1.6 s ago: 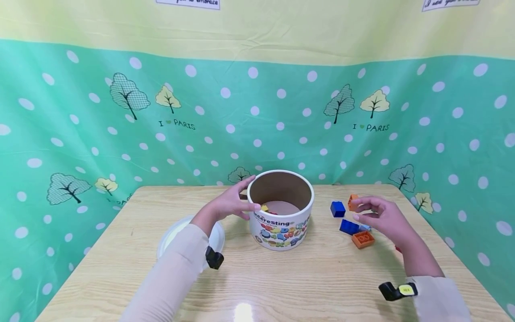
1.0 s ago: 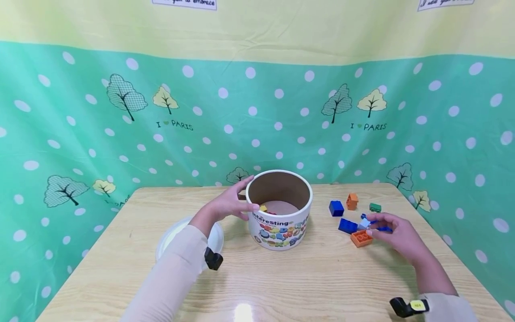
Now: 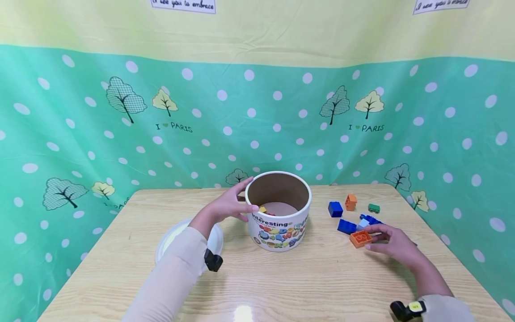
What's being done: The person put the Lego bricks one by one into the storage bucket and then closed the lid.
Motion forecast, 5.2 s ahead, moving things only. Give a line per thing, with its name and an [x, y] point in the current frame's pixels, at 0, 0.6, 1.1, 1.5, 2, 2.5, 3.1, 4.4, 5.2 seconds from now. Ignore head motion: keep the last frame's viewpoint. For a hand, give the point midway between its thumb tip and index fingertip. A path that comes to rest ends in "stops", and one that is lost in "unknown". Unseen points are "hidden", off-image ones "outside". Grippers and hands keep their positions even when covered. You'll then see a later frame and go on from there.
orange rectangular Lego brick: [360, 239] [357, 239] [352, 231] [346, 222] [335, 203] [328, 190] [316, 178] [292, 169] [282, 176]
right hand: [362, 239] [359, 242] [354, 234] [350, 222] [338, 204] [330, 191] [318, 179] [293, 169] [286, 168]

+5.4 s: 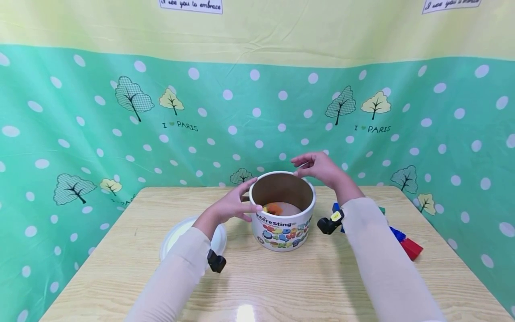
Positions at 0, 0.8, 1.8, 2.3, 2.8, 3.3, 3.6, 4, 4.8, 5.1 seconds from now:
right hand: [290, 168] [311, 176] [352, 205] [364, 216] [368, 223] [367, 227] [364, 226] [364, 227] [364, 222] [363, 218]

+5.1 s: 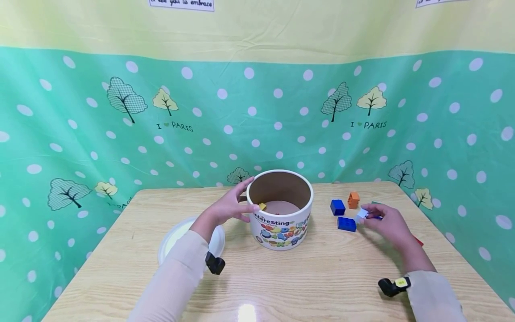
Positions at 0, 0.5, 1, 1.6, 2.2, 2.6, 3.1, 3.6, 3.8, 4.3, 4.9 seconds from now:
light blue square Lego brick: [362, 216] [352, 208] [341, 195] [329, 185] [316, 179] [305, 175] [292, 171] [284, 172] [283, 171] [280, 207] [280, 207]
right hand: [360, 215] [353, 207] [341, 195] [327, 185] [313, 178] [302, 174] [289, 171] [281, 170] [281, 169] [283, 169] [302, 174]

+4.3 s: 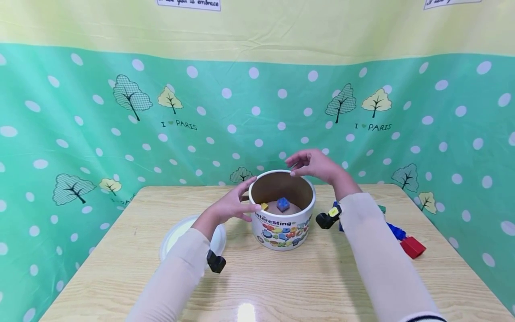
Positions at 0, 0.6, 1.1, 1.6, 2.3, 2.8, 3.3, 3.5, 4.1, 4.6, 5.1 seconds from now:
right hand: [286, 169] [305, 175] [316, 184] [333, 191] [349, 204] [356, 214] [355, 220] [355, 221] [349, 225] [348, 225] [345, 227]

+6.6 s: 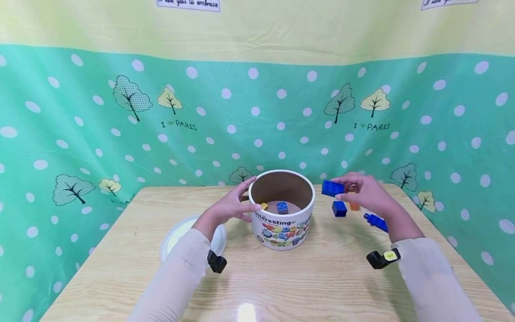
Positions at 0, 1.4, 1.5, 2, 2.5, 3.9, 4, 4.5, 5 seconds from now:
dark blue rectangular Lego brick: [332, 189] [304, 170] [302, 169] [294, 167] [286, 171] [273, 209] stops
right hand: [332, 189] [304, 170] [302, 170] [293, 168] [285, 171] [293, 174] [296, 175] [310, 182] [327, 186]

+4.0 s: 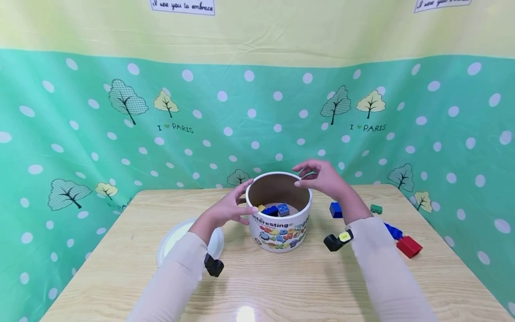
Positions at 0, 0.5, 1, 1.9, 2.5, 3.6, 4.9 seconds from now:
red Lego brick: [409, 247] [409, 247] [409, 247] [409, 247] [409, 247] [409, 247] [395, 243]
right hand: [293, 177] [306, 184] [324, 188] [356, 203] [383, 217] [409, 242] [396, 244]

